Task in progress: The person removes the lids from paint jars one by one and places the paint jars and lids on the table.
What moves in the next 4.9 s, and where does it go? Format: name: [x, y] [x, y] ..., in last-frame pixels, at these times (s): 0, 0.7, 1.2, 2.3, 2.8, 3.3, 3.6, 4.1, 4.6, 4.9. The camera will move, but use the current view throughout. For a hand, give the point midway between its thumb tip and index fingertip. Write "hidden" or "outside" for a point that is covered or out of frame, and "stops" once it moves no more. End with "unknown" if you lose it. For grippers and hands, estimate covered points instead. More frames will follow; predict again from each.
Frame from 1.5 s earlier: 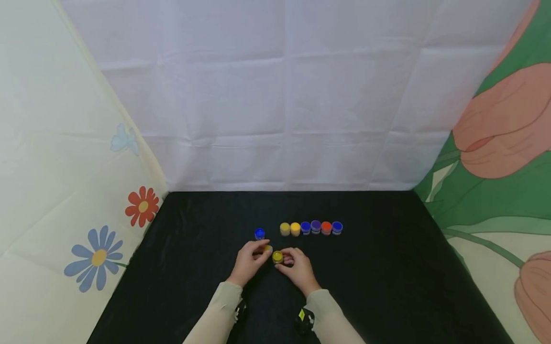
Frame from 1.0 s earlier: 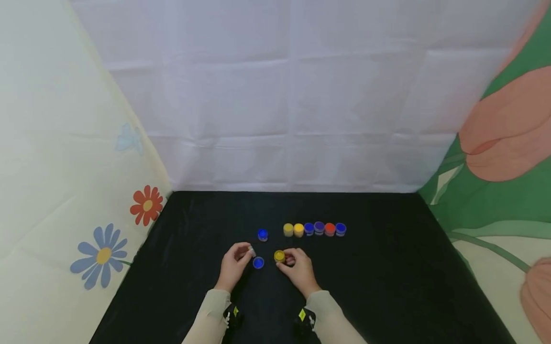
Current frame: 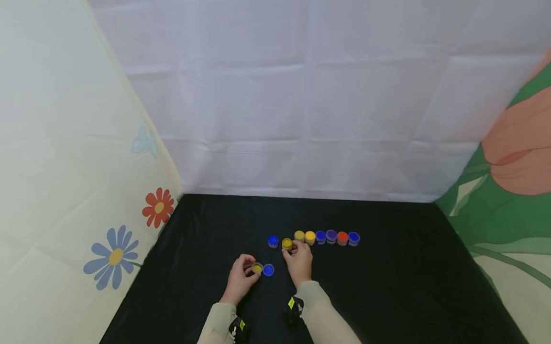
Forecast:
dark yellow paint jar: [300, 237] [300, 237] [300, 237] [300, 237] [300, 237] [298, 238] [300, 241] [304, 251] [303, 261] [302, 261]
yellow-stained jar lid: [300, 234] [300, 234] [300, 234] [300, 234] [300, 234] [299, 235] [301, 239] [304, 249] [303, 259] [302, 259]
left hand: [269, 269] [269, 270] [269, 270] [292, 249] [304, 236] [305, 239] [308, 242] [311, 254] [311, 265] [308, 264]
right hand: [298, 247] [296, 244] [297, 245] [312, 249] [315, 247] [315, 248] [316, 249] [320, 257] [320, 266] [317, 267]

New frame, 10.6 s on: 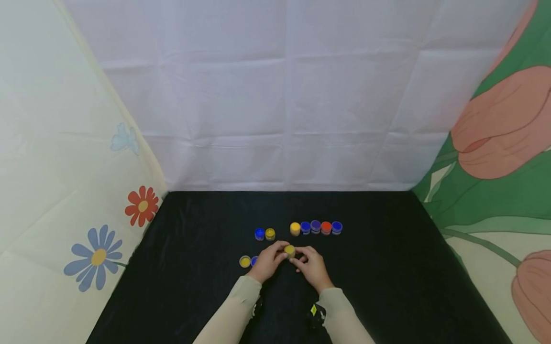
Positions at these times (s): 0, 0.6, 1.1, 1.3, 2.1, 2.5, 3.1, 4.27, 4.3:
dark yellow paint jar: [290, 251] [289, 251] [290, 252] [290, 252] [289, 252] [289, 252] [289, 251] [282, 233] [282, 233]
yellow-stained jar lid: [290, 249] [289, 249] [290, 250] [290, 250] [289, 250] [288, 250] [277, 247] [235, 254] [235, 254]
left hand: [300, 250] [299, 248] [303, 249] [303, 249] [302, 249] [302, 249] [289, 245] [245, 251] [244, 252]
right hand: [303, 256] [302, 256] [303, 256] [303, 256] [301, 255] [301, 255] [300, 254] [293, 237] [293, 237]

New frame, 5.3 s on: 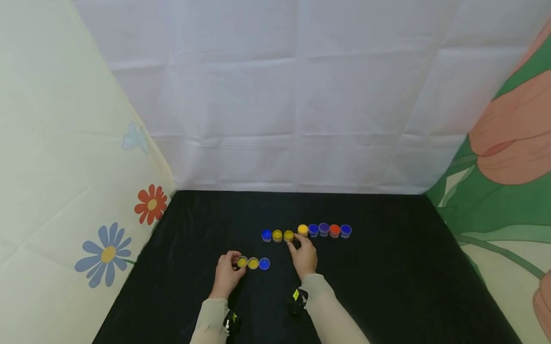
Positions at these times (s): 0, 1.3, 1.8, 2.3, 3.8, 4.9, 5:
bright yellow paint jar: [303, 229] [303, 229] [303, 229] [303, 229] [303, 237] [299, 248] [299, 249]
left hand: [254, 263] [253, 262] [285, 252] [311, 237] [316, 242] [307, 251] [306, 248]
right hand: [302, 239] [308, 242] [320, 241] [320, 242] [321, 246] [317, 254] [315, 253]

